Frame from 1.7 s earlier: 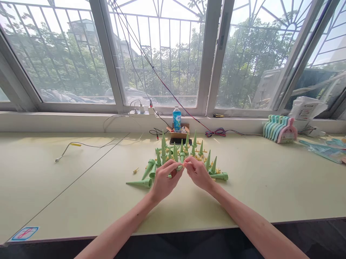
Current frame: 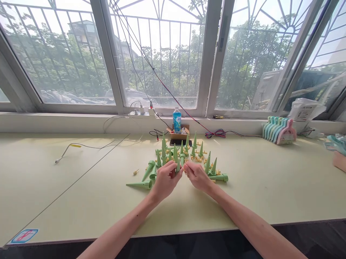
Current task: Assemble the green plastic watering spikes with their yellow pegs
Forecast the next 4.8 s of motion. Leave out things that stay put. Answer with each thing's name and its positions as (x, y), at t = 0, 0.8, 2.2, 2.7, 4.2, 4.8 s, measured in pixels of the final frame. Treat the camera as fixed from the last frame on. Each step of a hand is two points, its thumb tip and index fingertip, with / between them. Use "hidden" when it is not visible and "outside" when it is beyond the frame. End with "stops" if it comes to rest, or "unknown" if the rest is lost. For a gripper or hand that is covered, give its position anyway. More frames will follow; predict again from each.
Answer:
green watering spike with yellow peg: (178, 166) (179, 166) (187, 160) (187, 161) hidden hidden
left hand: (182, 169)/(175, 177) (183, 169)/(176, 177) (187, 185)/(187, 191) (187, 186)/(188, 191) (188, 191)/(187, 198) (188, 186)/(183, 195)
right hand: (184, 166)/(189, 174) (186, 162)/(190, 172) (190, 159)/(188, 160) (189, 158)/(188, 156) (186, 164)/(185, 162) (181, 163)/(173, 158)

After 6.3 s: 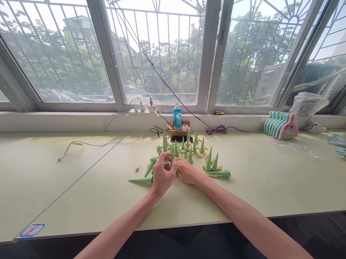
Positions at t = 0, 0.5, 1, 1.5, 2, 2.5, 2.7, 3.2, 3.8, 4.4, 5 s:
right hand: (176, 168)/(170, 170) (181, 168)/(175, 173) (180, 165)/(177, 169) (184, 153)/(181, 154) (184, 155)/(181, 155) (181, 157)/(181, 159) (180, 161)/(180, 162) (181, 163)/(182, 166) (181, 159)/(189, 169) (181, 161)/(186, 168) (180, 161)/(182, 164)

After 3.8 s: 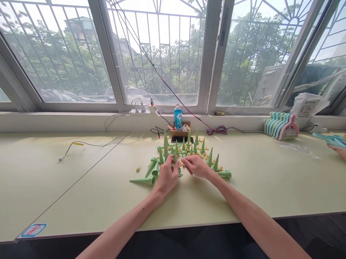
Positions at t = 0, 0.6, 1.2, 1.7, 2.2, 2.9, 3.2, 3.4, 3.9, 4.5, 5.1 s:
right hand: (181, 160)/(189, 170) (181, 161)/(186, 168) (180, 161)/(183, 165) (180, 159)/(182, 165) (180, 159)/(186, 169) (180, 161)/(184, 168) (179, 159)/(185, 169) (179, 160)/(181, 166) (181, 159)/(187, 169) stops

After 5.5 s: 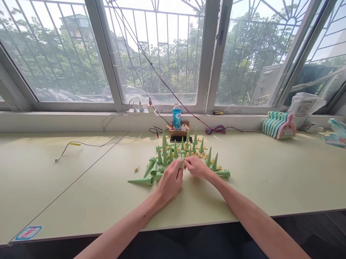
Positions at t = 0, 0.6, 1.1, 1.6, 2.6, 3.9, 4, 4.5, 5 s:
green watering spike with yellow peg: (181, 165) (180, 164) (181, 157) (180, 157) stops
green watering spike: (150, 166) (150, 166) (150, 166) (150, 166) (150, 166) (150, 166) (151, 166) (154, 171) (152, 174)
left hand: (182, 169)/(186, 165) (183, 169)/(180, 168) (190, 180)/(187, 188) (190, 182)/(187, 190) (195, 190)/(188, 198) (153, 158)/(154, 155) (154, 160)/(155, 156) (155, 160)/(154, 164) (154, 161)/(152, 166)
right hand: (184, 162)/(189, 169) (180, 160)/(185, 165) (184, 152)/(185, 159) (181, 151)/(182, 157) (177, 162)/(177, 167) (171, 186)/(164, 179) (171, 185)/(165, 179) (172, 180)/(172, 183) (174, 178)/(174, 181)

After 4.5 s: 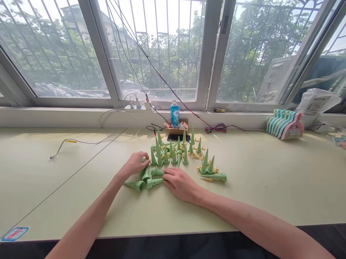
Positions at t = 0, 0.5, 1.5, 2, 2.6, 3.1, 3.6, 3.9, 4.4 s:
green watering spike: (159, 172) (163, 172) (167, 170) (167, 172) (174, 168) (172, 163) (173, 165) (170, 159) (158, 148)
green watering spike: (135, 186) (135, 186) (134, 187) (139, 184) (154, 178) (155, 187) stops
green watering spike: (146, 173) (144, 176) (144, 176) (147, 175) (162, 172) hidden hidden hidden (159, 187)
green watering spike: (155, 183) (156, 183) (158, 182) (160, 183) (173, 179) stops
small yellow peg: hidden hidden (146, 167) (137, 175) hidden hidden hidden hidden hidden
left hand: (151, 159)/(149, 162) (149, 160)/(147, 165) (140, 165)/(141, 168) (142, 192)/(151, 168) (160, 187)/(161, 169) (173, 165)/(172, 159) (175, 167)/(177, 164) (172, 163)/(171, 163) (162, 153)/(158, 160)
right hand: (166, 181)/(166, 184) (168, 179)/(168, 181) (170, 180)/(172, 178) (170, 181)/(175, 178) (177, 170)/(181, 173) (179, 165)/(178, 165) (179, 166)/(179, 158) (182, 162)/(182, 153) (169, 183)/(167, 170)

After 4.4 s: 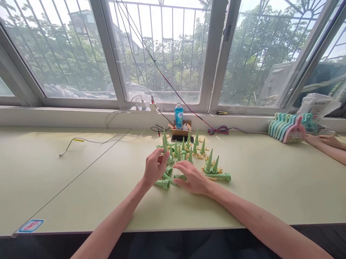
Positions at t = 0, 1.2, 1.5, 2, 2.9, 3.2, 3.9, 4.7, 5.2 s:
green watering spike: (165, 147) (153, 146) (153, 147) (152, 146) (151, 145) (147, 145) (170, 161) (173, 162) (174, 162)
small yellow peg: hidden hidden hidden hidden hidden (161, 158) (180, 164) (182, 160) (181, 160)
left hand: (168, 153)/(165, 159) (156, 147)/(157, 155) (156, 147)/(158, 155) (156, 146)/(157, 155) (154, 146)/(156, 154) (151, 146)/(154, 154) (178, 159)/(172, 166) (177, 159)/(177, 159) (177, 158)/(177, 159)
right hand: (174, 182)/(172, 170) (161, 173)/(155, 180) (160, 173)/(156, 180) (160, 173)/(161, 179) (159, 174)/(159, 179) (162, 163)/(164, 166) (181, 165)/(182, 167) (183, 159)/(183, 161) (183, 157)/(184, 158)

